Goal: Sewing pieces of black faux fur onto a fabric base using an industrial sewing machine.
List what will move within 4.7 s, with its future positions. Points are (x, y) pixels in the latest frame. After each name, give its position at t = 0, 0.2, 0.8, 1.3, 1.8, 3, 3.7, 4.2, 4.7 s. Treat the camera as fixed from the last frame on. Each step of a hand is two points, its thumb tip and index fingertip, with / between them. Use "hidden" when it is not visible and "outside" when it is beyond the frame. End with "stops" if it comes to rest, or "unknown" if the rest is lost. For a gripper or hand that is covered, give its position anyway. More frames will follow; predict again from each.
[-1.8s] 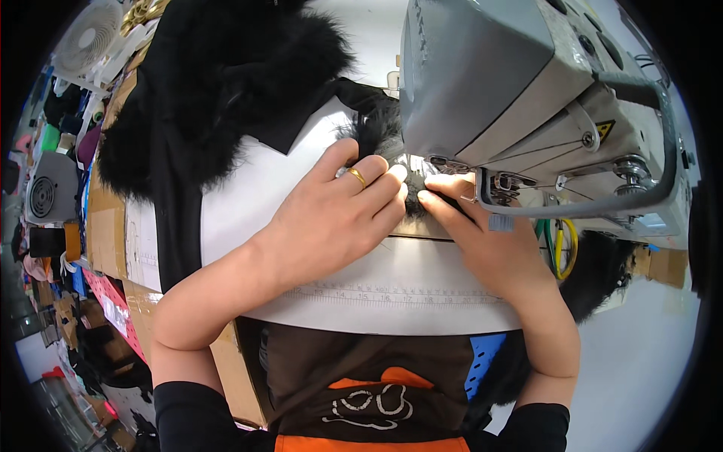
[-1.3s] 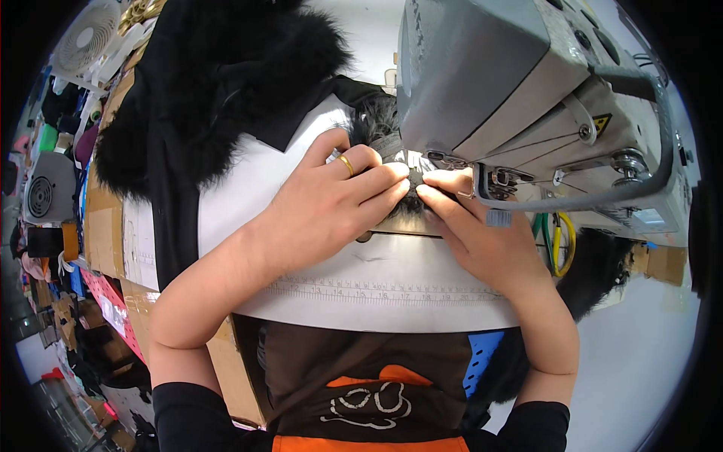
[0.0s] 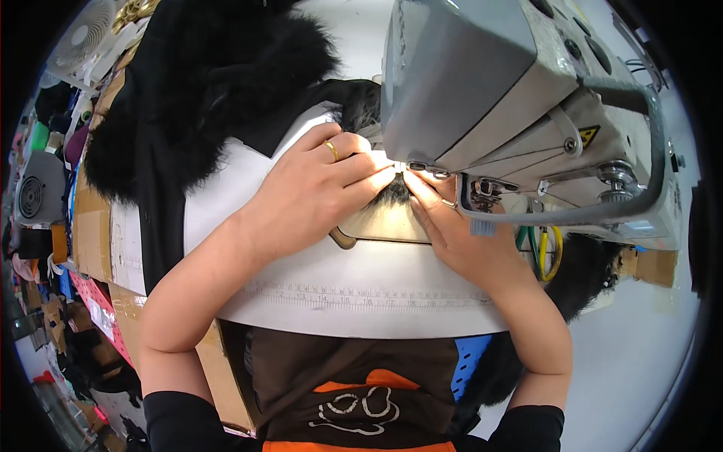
black fabric garment with faux fur trim: (239, 88) (237, 89) (232, 91) (232, 92) (235, 91) (224, 76) (233, 76) (237, 68) (230, 66)
left hand: (357, 196)/(382, 175) (356, 196)/(381, 175) (357, 193)/(373, 180) (363, 201)/(374, 189) (331, 182)/(361, 133) (354, 194)/(363, 183) (349, 216)/(358, 200) (361, 197)/(367, 182) (343, 197)/(348, 183)
right hand: (427, 209)/(416, 184) (426, 209)/(416, 183) (432, 207)/(425, 187) (427, 209)/(428, 187) (431, 216)/(402, 192) (428, 204)/(400, 185) (427, 221)/(405, 198) (433, 209)/(412, 180) (428, 217)/(416, 194)

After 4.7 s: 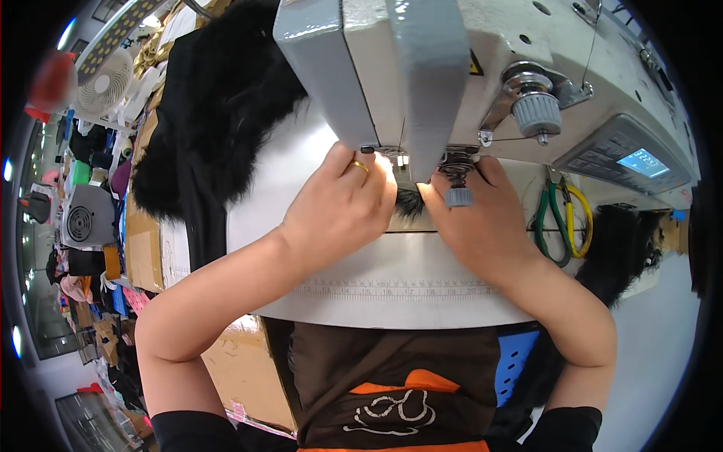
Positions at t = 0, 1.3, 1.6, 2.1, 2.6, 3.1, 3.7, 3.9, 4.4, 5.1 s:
left hand: (362, 197)/(365, 184) (371, 190)/(372, 184) (370, 190)/(370, 187) (370, 189)/(370, 190) (382, 212)/(384, 201) (366, 166)/(370, 164) (369, 193)/(373, 182) (369, 192)/(374, 180) (358, 185)/(365, 180) (368, 193)/(367, 190)
right hand: (445, 207)/(430, 186) (455, 185)/(449, 180) (451, 186)/(453, 185) (454, 183)/(444, 171) (462, 207)/(427, 186) (455, 191)/(428, 178) (444, 204)/(418, 183) (445, 202)/(422, 177) (444, 194)/(429, 182) (442, 196)/(424, 175)

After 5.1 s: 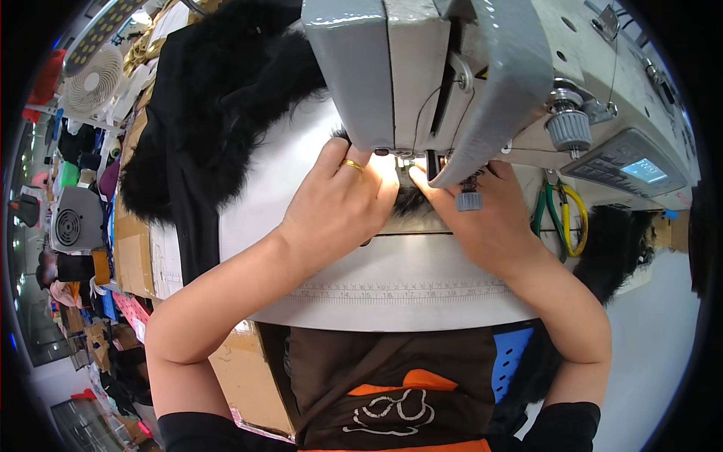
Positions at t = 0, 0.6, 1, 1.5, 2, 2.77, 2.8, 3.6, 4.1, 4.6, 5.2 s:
left hand: (364, 195)/(363, 191) (365, 198)/(364, 199) (365, 196)/(364, 197) (366, 195)/(364, 198) (366, 219)/(378, 206) (358, 197)/(364, 184) (358, 197)/(364, 185) (361, 199)/(371, 181) (357, 191)/(363, 183) (365, 196)/(367, 191) (367, 193)/(371, 197)
right hand: (440, 197)/(422, 176) (451, 189)/(454, 188) (454, 191)/(453, 189) (446, 190)/(445, 174) (440, 226)/(419, 218) (436, 204)/(424, 186) (437, 199)/(429, 182) (445, 209)/(411, 190) (435, 202)/(427, 192) (443, 194)/(434, 181) (449, 199)/(432, 187)

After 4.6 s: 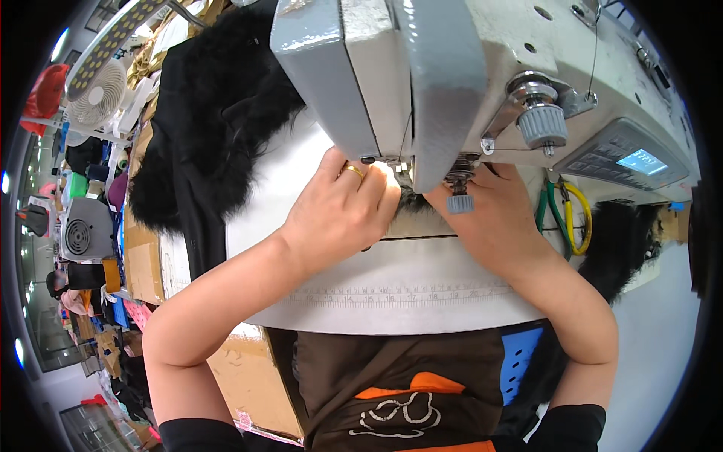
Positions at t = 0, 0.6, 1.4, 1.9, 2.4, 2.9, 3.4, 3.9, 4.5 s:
left hand: (366, 201)/(368, 196) (368, 198)/(372, 202) (373, 206)/(374, 195) (372, 199)/(374, 190) (384, 237)/(392, 220) (358, 199)/(361, 192) (362, 195)/(366, 183) (366, 214)/(365, 207) (363, 203)/(363, 201)
right hand: (443, 196)/(434, 184) (450, 201)/(432, 190) (450, 193)/(447, 174) (459, 196)/(447, 185) (444, 228)/(423, 212) (444, 227)/(407, 209) (441, 194)/(441, 191) (440, 215)/(413, 200) (453, 196)/(448, 190)

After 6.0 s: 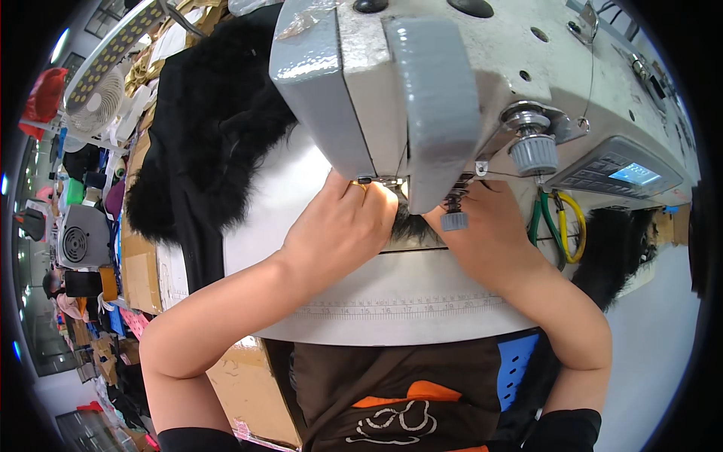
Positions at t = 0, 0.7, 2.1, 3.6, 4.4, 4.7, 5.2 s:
left hand: (358, 216)/(362, 206) (360, 219)/(366, 206) (362, 220)/(363, 215) (371, 214)/(375, 197) (389, 248)/(397, 233) (367, 253)/(385, 234) (361, 208)/(368, 199)
right hand: (436, 215)/(423, 202) (449, 220)/(430, 206) (438, 209)/(434, 197) (462, 211)/(456, 202) (444, 252)/(419, 223) (448, 263)/(417, 248) (435, 222)/(434, 202)

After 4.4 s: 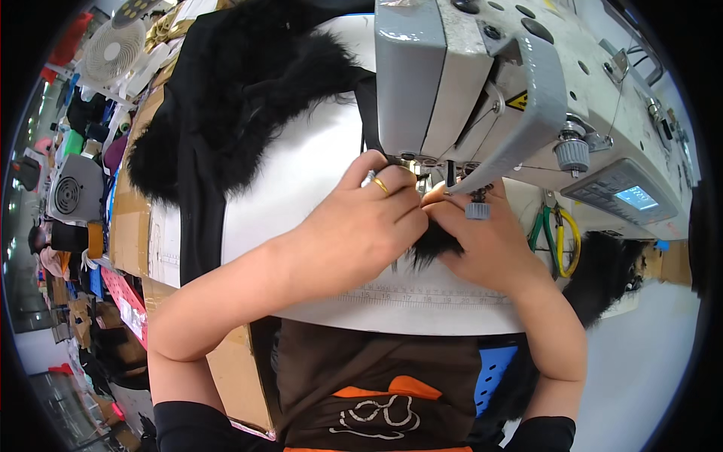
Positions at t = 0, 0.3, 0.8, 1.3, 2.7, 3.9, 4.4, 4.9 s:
left hand: (395, 235)/(406, 222) (372, 238)/(394, 221) (372, 193)/(381, 186) (376, 230)/(381, 209) (371, 215)/(378, 197) (372, 207)/(379, 193) (377, 206)/(381, 193) (373, 201)/(376, 193)
right hand: (445, 249)/(426, 217) (447, 260)/(421, 240) (440, 218)/(441, 199) (440, 230)/(422, 206) (444, 221)/(421, 202) (446, 205)/(442, 193) (441, 207)/(434, 194) (445, 197)/(441, 188)

